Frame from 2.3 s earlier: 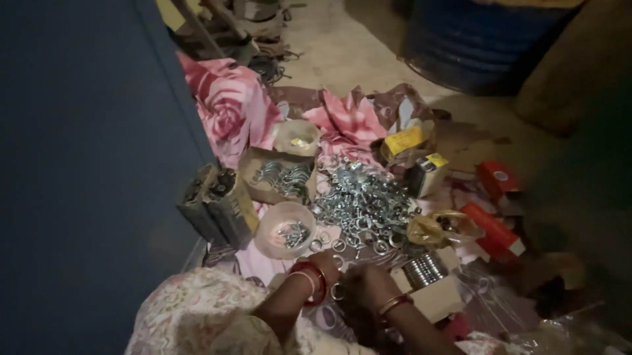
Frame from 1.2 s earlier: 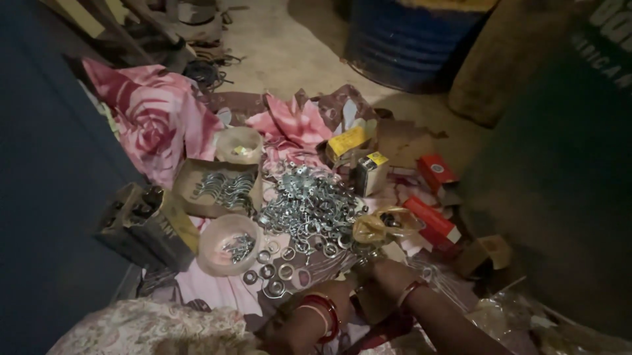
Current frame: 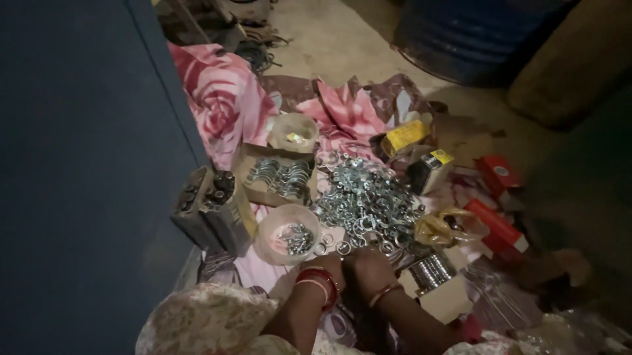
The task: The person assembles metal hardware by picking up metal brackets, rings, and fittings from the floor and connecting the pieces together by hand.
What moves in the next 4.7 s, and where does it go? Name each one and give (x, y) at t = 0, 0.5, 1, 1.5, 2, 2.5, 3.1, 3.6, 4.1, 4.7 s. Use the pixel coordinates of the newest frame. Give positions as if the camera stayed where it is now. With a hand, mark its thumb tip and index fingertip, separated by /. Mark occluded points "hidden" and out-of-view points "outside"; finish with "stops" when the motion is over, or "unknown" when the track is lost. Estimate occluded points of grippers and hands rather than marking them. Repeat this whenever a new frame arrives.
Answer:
yellow plastic bag: (447, 227) (447, 227) (447, 227) (447, 227) (447, 227) (447, 227) (447, 227) (447, 227) (457, 214) (451, 220)
dark metal bearing ring: (339, 283) (339, 283) (339, 283) (339, 283) hidden hidden hidden (448, 224) hidden hidden
left hand: (335, 280)/(330, 279) (368, 271)/(372, 267) (426, 318)/(413, 293) (384, 316)/(385, 309) (385, 293)/(382, 288) (315, 307)/(322, 295) (341, 268)/(339, 267) (435, 221)/(438, 220) (462, 226)/(444, 218) (368, 248)/(367, 248)
right hand: (350, 282)/(352, 276) (378, 270)/(378, 262) (424, 286)/(415, 281) (423, 295)/(417, 286) (405, 281)/(399, 273) (339, 283)/(334, 267) (372, 267)/(378, 265) (433, 230)/(431, 220) (461, 227)/(458, 213) (388, 257)/(389, 255)

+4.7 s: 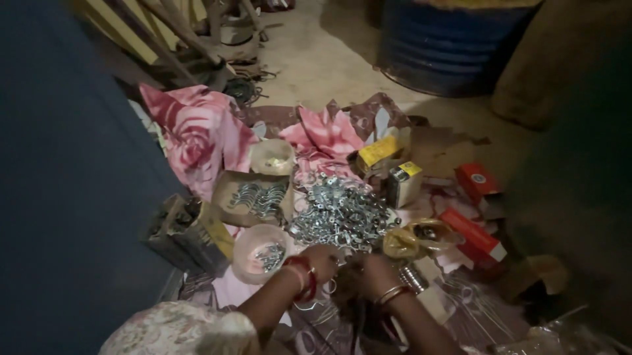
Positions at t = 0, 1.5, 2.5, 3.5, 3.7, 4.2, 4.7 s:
yellow plastic bag: (420, 238) (420, 238) (420, 238) (420, 238) (420, 238) (428, 228) (430, 228)
dark metal bearing ring: (296, 280) (296, 280) (296, 280) (408, 249) (433, 243) hidden hidden
left hand: (336, 264)/(338, 265) (373, 305)/(375, 294) (348, 288)/(346, 287) (382, 254)/(382, 256) (420, 244)/(417, 242) (427, 239)/(418, 228) (422, 235)/(414, 227)
right hand: (351, 271)/(354, 270) (380, 296)/(383, 292) (363, 284)/(362, 279) (394, 264)/(389, 250) (425, 251)/(424, 236) (445, 228)/(446, 222) (435, 234)/(440, 228)

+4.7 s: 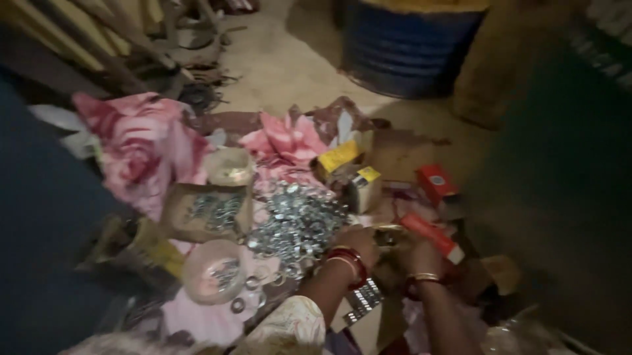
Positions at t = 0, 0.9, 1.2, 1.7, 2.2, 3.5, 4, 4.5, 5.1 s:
left hand: (375, 249)/(369, 240) (253, 318)/(254, 314) (257, 326)/(259, 315) (241, 236)/(243, 239) (241, 220)/(246, 230) (206, 196)/(218, 199) (224, 188)/(243, 207) (281, 255)/(283, 252) (280, 256)/(277, 250)
right hand: (391, 245)/(397, 238) (250, 334)/(256, 330) (270, 324)/(273, 317) (288, 249)/(284, 250) (206, 247)/(212, 219) (222, 205)/(233, 202) (239, 208)/(243, 205) (283, 257)/(281, 246) (275, 259)/(279, 250)

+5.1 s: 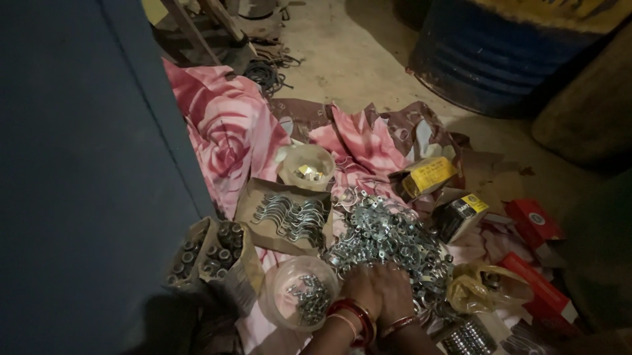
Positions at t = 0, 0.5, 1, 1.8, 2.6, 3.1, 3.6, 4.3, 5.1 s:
dark metal bearing ring: hidden hidden hidden hidden hidden (346, 322) (346, 322) (395, 320) (458, 317)
left hand: (377, 284)/(368, 274) (355, 288)/(356, 274) (349, 302)/(354, 286) (325, 308)/(326, 301) (364, 343)/(368, 333) outside outside outside/(342, 349) (441, 329)/(447, 298)
right hand: (366, 285)/(367, 273) (368, 289)/(371, 280) (362, 291)/(366, 288) (346, 290)/(345, 282) (364, 337)/(365, 335) outside outside/(443, 352) (345, 320)/(335, 322) (453, 326)/(450, 317)

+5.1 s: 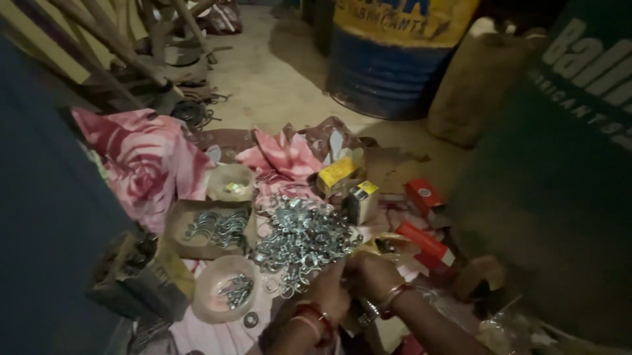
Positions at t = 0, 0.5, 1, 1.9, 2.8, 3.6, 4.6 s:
yellow plastic bag: (387, 247) (396, 245) (377, 257) (382, 252) (382, 252) (389, 248) (388, 254)
dark metal bearing ring: (251, 319) (251, 319) (251, 319) hidden (327, 284) hidden hidden
left hand: (339, 287)/(344, 262) (393, 258)/(395, 239) (365, 277)/(367, 266) outside/(250, 348) (312, 294)/(320, 284) (386, 265)/(380, 251) (299, 311)/(299, 291)
right hand: (348, 282)/(347, 276) (401, 253)/(400, 242) (386, 258)/(385, 246) (257, 351)/(258, 322) (338, 282)/(340, 275) (390, 256)/(390, 248) (315, 306)/(311, 290)

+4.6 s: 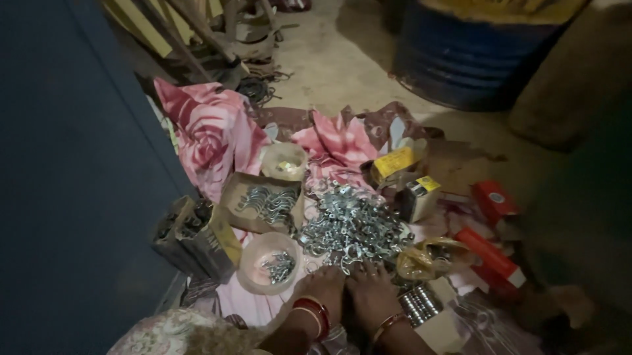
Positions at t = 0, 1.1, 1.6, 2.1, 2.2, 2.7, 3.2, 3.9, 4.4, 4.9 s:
left hand: (335, 302)/(336, 282) (271, 211)/(270, 194) (273, 205)/(268, 186) (289, 208)/(289, 194) (304, 210)/(305, 205) (331, 283)/(331, 282) (325, 300)/(327, 293) (285, 290)/(282, 273) (323, 299)/(332, 287) (318, 314)/(325, 298)
right hand: (351, 299)/(349, 283) (281, 202)/(286, 195) (283, 187)/(291, 184) (291, 201)/(294, 196) (304, 205)/(308, 200) (344, 270)/(342, 270) (339, 280)/(340, 273) (290, 268)/(292, 260) (345, 283)/(348, 278) (342, 282)/(351, 279)

